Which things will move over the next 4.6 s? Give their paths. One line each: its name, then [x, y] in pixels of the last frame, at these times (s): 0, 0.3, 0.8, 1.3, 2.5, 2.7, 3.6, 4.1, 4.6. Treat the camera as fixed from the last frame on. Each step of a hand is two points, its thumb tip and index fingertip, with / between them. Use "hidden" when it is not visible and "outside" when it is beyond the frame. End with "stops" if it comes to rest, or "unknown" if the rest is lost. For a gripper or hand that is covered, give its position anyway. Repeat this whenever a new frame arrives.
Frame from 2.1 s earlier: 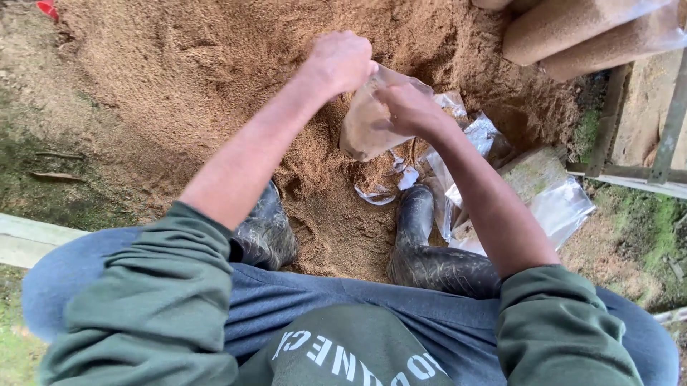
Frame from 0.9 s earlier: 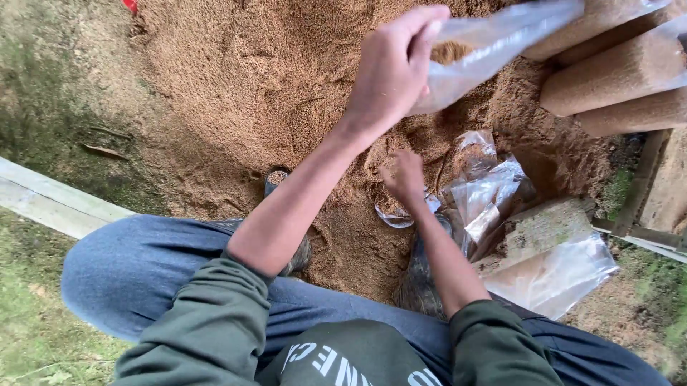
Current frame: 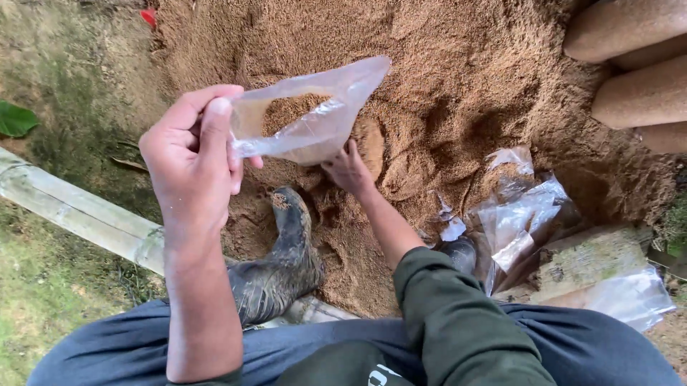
clear plastic bag partly filled with sawdust: [303, 118] [302, 128] [361, 213] [355, 207] [366, 197] [365, 194] [361, 199] [363, 202] [366, 207]
left hand: [231, 105]/[240, 89] [253, 113]/[263, 100] [332, 194]/[355, 188] [326, 176]/[335, 180] [347, 169]/[350, 188] [346, 168]/[357, 168] [361, 156]/[369, 164] [360, 170]/[367, 177] [361, 175]/[369, 179]
right hand: [338, 167]/[326, 154] [348, 170]/[345, 141] [383, 149]/[362, 125] [395, 137]/[395, 123] [415, 129]/[424, 117] [416, 116]/[427, 103] [354, 183]/[357, 173] [364, 203]/[352, 182] [361, 215]/[340, 199]

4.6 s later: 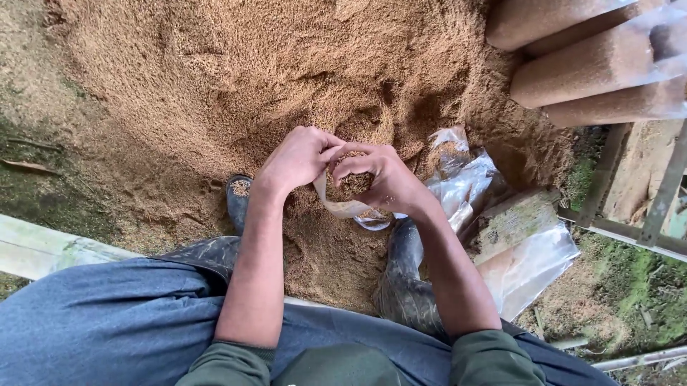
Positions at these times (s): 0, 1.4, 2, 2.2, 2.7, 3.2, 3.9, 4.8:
left hand: [338, 154]/[346, 159] [344, 154]/[353, 159] [339, 154]/[347, 152] [334, 157]/[338, 158] [330, 165]/[329, 163] [326, 182]/[323, 180] [317, 189]/[323, 179] [317, 195]/[338, 167]
right hand: [343, 195]/[324, 179] [351, 185]/[329, 177] [354, 188]/[332, 177] [355, 192]/[333, 182] [353, 181]/[338, 178] [351, 182]/[338, 178] [349, 196]/[337, 195] [346, 213]/[336, 209]

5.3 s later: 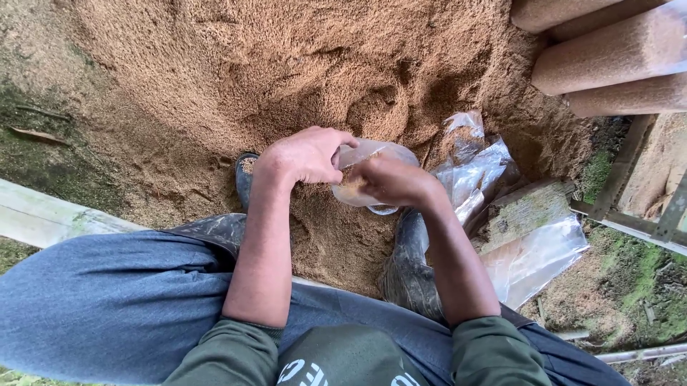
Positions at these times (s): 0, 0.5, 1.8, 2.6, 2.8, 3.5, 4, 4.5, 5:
clear plastic bag partly filled with sawdust: [367, 174] [367, 176] [364, 168] [358, 171] [364, 173] [360, 168] [369, 169] [359, 173] [350, 170]
left hand: [327, 178]/[351, 144] [325, 186]/[354, 144] [325, 168]/[345, 134] [323, 152]/[329, 161] [325, 150]/[328, 163] [314, 149]/[317, 154] [330, 153]/[333, 142] [337, 135]/[341, 139] [342, 141]/[340, 135]
right hand: [362, 190]/[353, 184] [355, 184]/[363, 185] [348, 167]/[350, 166] [351, 182]/[346, 167] [370, 145]/[355, 133] [335, 125]/[355, 67] [353, 102]/[354, 87] [395, 82]/[404, 67] [341, 147]/[341, 141]

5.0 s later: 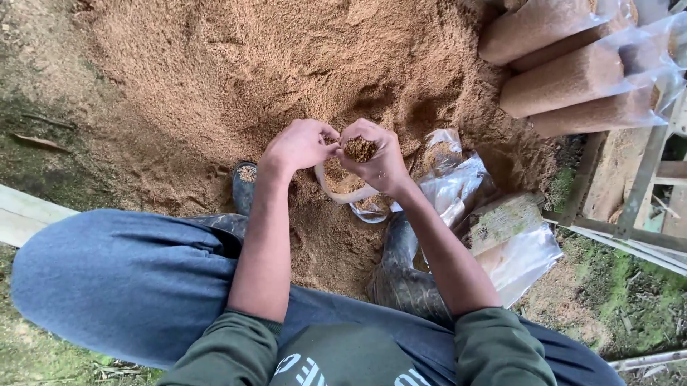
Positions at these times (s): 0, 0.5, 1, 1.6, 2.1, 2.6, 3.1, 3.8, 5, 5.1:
clear plastic bag partly filled with sawdust: [346, 176] [345, 176] [347, 176] [347, 171] [349, 173] [353, 174] [356, 171] [360, 175] stops
left hand: [338, 149]/[336, 144] [337, 143]/[340, 136] [337, 147]/[330, 136] [329, 163]/[322, 172] [325, 166]/[318, 173] [329, 166]/[321, 174] [331, 162]/[326, 172] [335, 165]/[327, 173] [333, 161]/[326, 168] [332, 161]/[325, 167]
right hand: [338, 153]/[339, 146] [341, 167]/[338, 157] [353, 169]/[339, 158] [355, 167]/[338, 164] [354, 169]/[337, 164] [352, 172]/[343, 172] [341, 160]/[338, 162] [355, 169]/[340, 167] [355, 164]/[339, 165] [355, 167]/[344, 169]

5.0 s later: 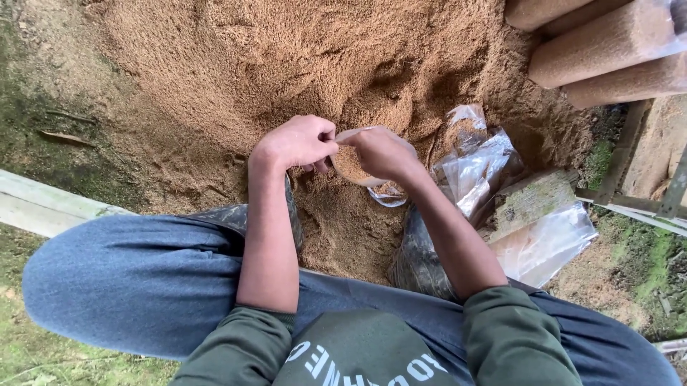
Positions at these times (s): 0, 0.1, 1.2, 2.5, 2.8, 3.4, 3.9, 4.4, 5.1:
clear plastic bag partly filled with sawdust: [363, 159] [367, 156] [362, 157] [360, 159] [360, 163] [360, 159] [352, 166] stops
left hand: [334, 145]/[327, 153] [334, 145]/[326, 152] [334, 146]/[325, 153] [335, 156]/[329, 166] [336, 161]/[326, 171] [322, 152]/[316, 164] [334, 155]/[326, 137] [347, 134]/[342, 135] [351, 135]/[342, 122]
right hand: [358, 148]/[342, 149] [358, 151]/[347, 154] [338, 137]/[343, 155] [345, 134]/[377, 93] [353, 131]/[357, 76] [368, 70]/[361, 69] [371, 76]/[378, 67] [359, 139]/[352, 125] [371, 175]/[373, 158]

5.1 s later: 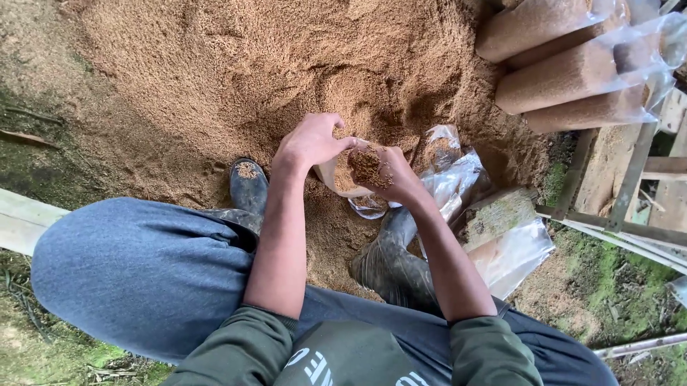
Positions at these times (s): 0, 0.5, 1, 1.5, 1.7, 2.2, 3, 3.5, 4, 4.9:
clear plastic bag partly filled with sawdust: [346, 172] [353, 170] [357, 171] [360, 171] [359, 171] [360, 171] [353, 171] [354, 177] stops
left hand: [350, 143]/[340, 132] [354, 142]/[343, 131] [350, 142]/[345, 135] [353, 142]/[350, 134] [353, 142]/[350, 134] [340, 144]/[338, 136] [344, 144]/[332, 147] [305, 109]/[296, 117] [243, 127]/[215, 133] [332, 78]/[336, 62]
right hand: [366, 182]/[367, 166] [358, 173]/[355, 165] [362, 169]/[354, 163] [361, 171]/[349, 169] [368, 162]/[353, 159] [352, 159]/[345, 160] [350, 174]/[349, 179] [390, 98]/[388, 87] [329, 109]/[351, 84] [366, 65]/[342, 75]

